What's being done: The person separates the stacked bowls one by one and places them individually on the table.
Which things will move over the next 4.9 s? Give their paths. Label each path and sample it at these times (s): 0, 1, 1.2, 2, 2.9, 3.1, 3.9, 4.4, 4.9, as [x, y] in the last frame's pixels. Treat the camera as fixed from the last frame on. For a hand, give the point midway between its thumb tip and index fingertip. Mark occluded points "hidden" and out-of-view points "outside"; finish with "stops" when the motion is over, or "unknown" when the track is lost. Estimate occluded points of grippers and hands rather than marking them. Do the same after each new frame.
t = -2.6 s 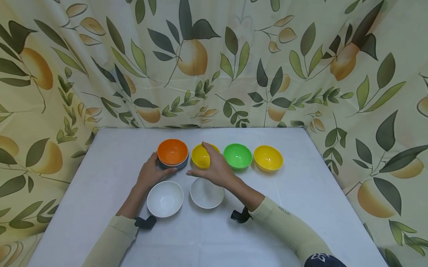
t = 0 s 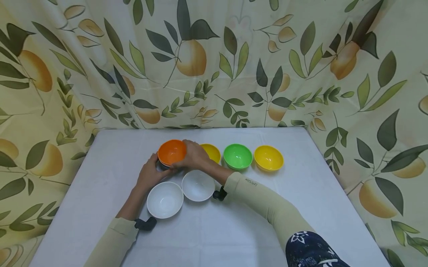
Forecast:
orange bowl: [172, 153] [201, 152] [215, 158] [244, 185] [245, 190] stops
right hand: [184, 154] [212, 154] [225, 159] [256, 185] [258, 193] [259, 190] [212, 187] [210, 188] [216, 192]

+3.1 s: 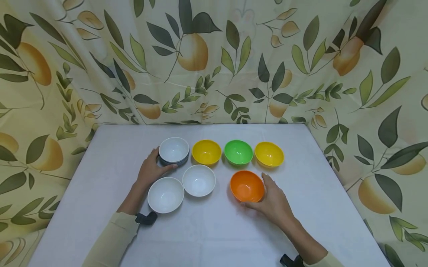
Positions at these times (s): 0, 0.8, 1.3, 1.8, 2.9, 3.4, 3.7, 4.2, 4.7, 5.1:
white bowl: [174, 150] [174, 150] [174, 150] [174, 150] [173, 149] [172, 149] [171, 149] [172, 147] [189, 141] [223, 149]
right hand: [260, 186] [213, 183] [211, 184] [216, 188] [186, 147] [185, 153] [186, 154] [186, 151] [202, 146] [234, 153]

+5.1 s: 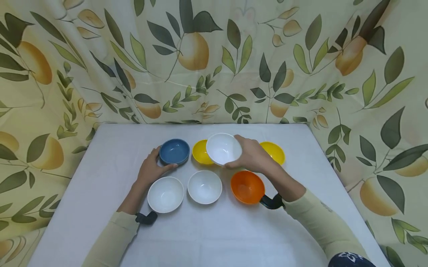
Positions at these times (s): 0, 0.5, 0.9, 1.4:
white bowl: [223, 149] [273, 161] [282, 180] [282, 186]
right hand: [234, 153] [280, 168] [291, 185] [291, 193]

